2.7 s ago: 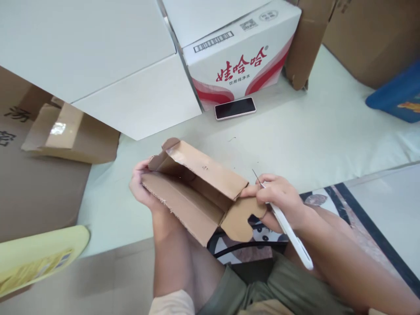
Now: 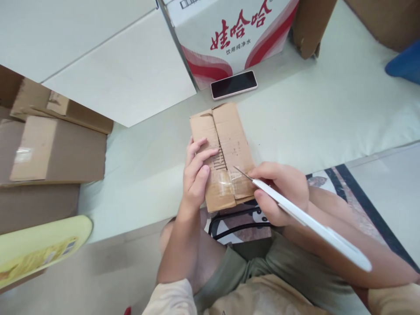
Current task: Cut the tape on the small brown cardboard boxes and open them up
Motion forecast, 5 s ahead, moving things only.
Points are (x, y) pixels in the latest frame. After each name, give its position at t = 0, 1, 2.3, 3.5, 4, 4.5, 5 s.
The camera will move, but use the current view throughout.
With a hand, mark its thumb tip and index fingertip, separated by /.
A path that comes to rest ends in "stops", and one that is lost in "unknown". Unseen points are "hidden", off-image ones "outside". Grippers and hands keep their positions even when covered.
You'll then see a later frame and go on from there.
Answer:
small brown cardboard box: (222, 156) (223, 158) (201, 126) (215, 121) (215, 127) stops
white utility knife: (307, 220) (310, 198) (278, 160) (269, 148) (286, 152) (272, 152) (294, 147)
left hand: (209, 167)/(217, 153) (209, 169)/(220, 155) (184, 155)/(170, 143) (201, 166)/(174, 137) (199, 166)/(189, 143) (200, 161)/(194, 153) (190, 156)/(185, 161)
right hand: (256, 189)/(246, 187) (255, 196)/(254, 208) (250, 143)/(257, 139) (247, 146)/(262, 135) (250, 147)/(270, 134) (244, 151)/(265, 135) (265, 131)/(273, 134)

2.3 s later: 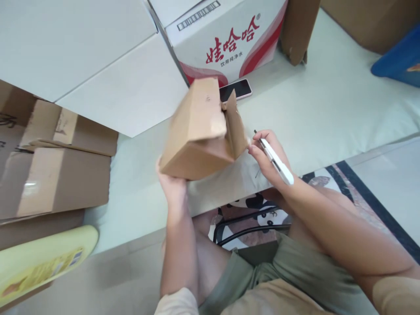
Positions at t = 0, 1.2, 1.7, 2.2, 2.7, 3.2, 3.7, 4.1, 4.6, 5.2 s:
small brown cardboard box: (200, 133) (214, 127) (214, 133) stops
white utility knife: (276, 161) (266, 150) (283, 152) (270, 154) (290, 148) (294, 149) (293, 148) stops
left hand: (185, 161)/(172, 150) (202, 170)/(176, 145) (200, 171)/(190, 149) (201, 166)/(195, 158) (191, 162)/(187, 166) stops
right hand: (247, 146)/(254, 142) (245, 149)/(259, 138) (248, 150)/(267, 137) (243, 154)/(262, 138) (262, 134)/(270, 136) (264, 130)/(264, 140) (262, 130)/(265, 139) (261, 131)/(264, 140) stops

